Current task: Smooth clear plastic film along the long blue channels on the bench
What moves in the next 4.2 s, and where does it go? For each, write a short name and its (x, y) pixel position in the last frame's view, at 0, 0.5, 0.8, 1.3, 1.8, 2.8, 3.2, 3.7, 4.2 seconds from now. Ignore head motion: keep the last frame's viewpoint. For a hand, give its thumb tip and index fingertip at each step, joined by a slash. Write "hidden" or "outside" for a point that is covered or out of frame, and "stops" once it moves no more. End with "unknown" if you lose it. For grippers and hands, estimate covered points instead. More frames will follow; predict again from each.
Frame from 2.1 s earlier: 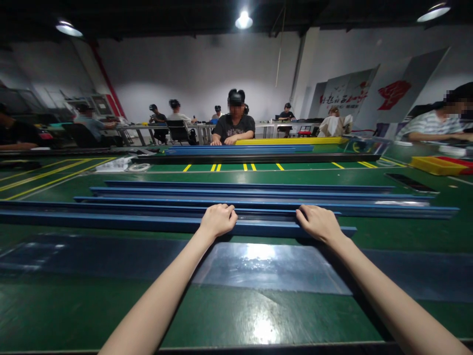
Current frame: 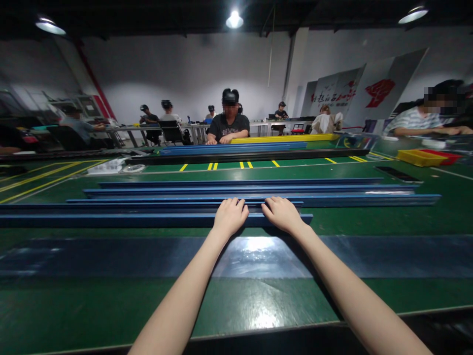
left hand: (246, 207)/(244, 203) (246, 206)/(244, 203) (246, 206)/(244, 203) (246, 206)/(244, 203) (246, 207)/(244, 203) (246, 208)/(243, 207) (260, 225)/(251, 230) stops
right hand: (263, 205)/(268, 207) (263, 205)/(268, 207) (263, 205)/(268, 208) (263, 205)/(268, 208) (263, 205)/(268, 208) (265, 205)/(269, 206) (275, 200)/(275, 205) (273, 203)/(274, 208) (270, 205)/(271, 210)

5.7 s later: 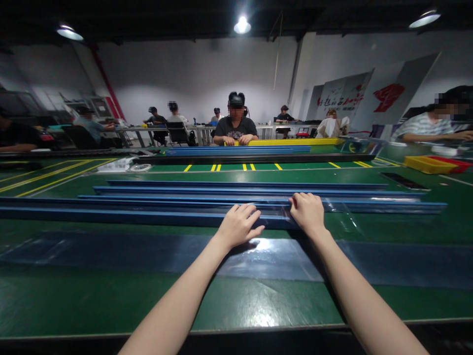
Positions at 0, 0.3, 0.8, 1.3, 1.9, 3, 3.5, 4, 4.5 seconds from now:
clear plastic film strip: (211, 216) (211, 215) (210, 214) (205, 214) (197, 213) (189, 214) (183, 213) (180, 213) (175, 212)
left hand: (264, 228)/(260, 214) (262, 226)/(262, 212) (259, 223)/(257, 210) (250, 210)/(239, 211) (256, 215)/(250, 210) (251, 210)/(243, 215) (256, 215)/(252, 211) (254, 213)/(246, 217) (259, 217)/(253, 213)
right hand: (292, 200)/(294, 204) (301, 196)/(303, 200) (294, 196)/(295, 198) (284, 201)/(288, 210) (268, 209)/(268, 209) (279, 201)/(282, 207) (267, 212)/(267, 212) (271, 206)/(274, 208) (270, 207)/(271, 211)

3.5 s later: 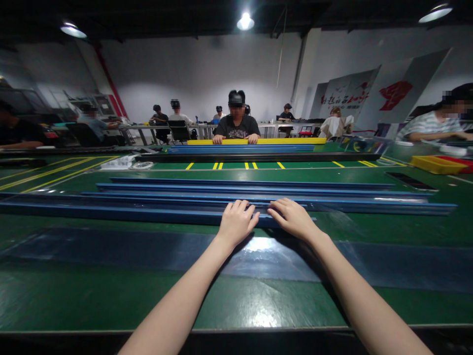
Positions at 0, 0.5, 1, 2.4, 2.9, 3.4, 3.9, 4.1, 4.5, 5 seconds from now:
clear plastic film strip: (185, 211) (181, 211) (176, 209) (169, 209) (166, 208) (164, 205) (167, 206) stops
left hand: (258, 214)/(254, 210) (256, 212)/(248, 216) (261, 216)/(255, 212) (263, 220)/(258, 215) (264, 224)/(259, 216) (258, 218)/(259, 217) (265, 220)/(264, 220) (270, 221)/(267, 222) (277, 222)/(274, 223) (273, 224)/(270, 216)
right hand: (269, 211)/(269, 211) (274, 205)/(276, 207) (272, 206)/(273, 210) (274, 203)/(278, 210) (310, 192)/(305, 203) (308, 196)/(303, 206) (303, 201)/(304, 209) (306, 200)/(305, 209) (310, 201)/(308, 209) (306, 209)/(311, 218)

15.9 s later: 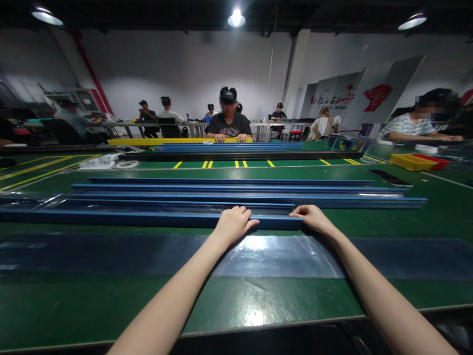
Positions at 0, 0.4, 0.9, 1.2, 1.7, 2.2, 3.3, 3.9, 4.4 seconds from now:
left hand: (258, 222)/(247, 220) (257, 222)/(246, 220) (257, 222)/(248, 220) (257, 222)/(248, 221) (257, 222)/(248, 221) (258, 222)/(248, 220) (249, 225)/(241, 218) (240, 223)/(232, 218) (243, 226)/(235, 217)
right hand: (290, 214)/(292, 219) (288, 214)/(292, 219) (288, 214)/(293, 218) (290, 214)/(293, 218) (291, 214)/(292, 218) (290, 214)/(293, 218) (298, 201)/(298, 212) (260, 224)/(264, 221) (274, 222)/(281, 222)

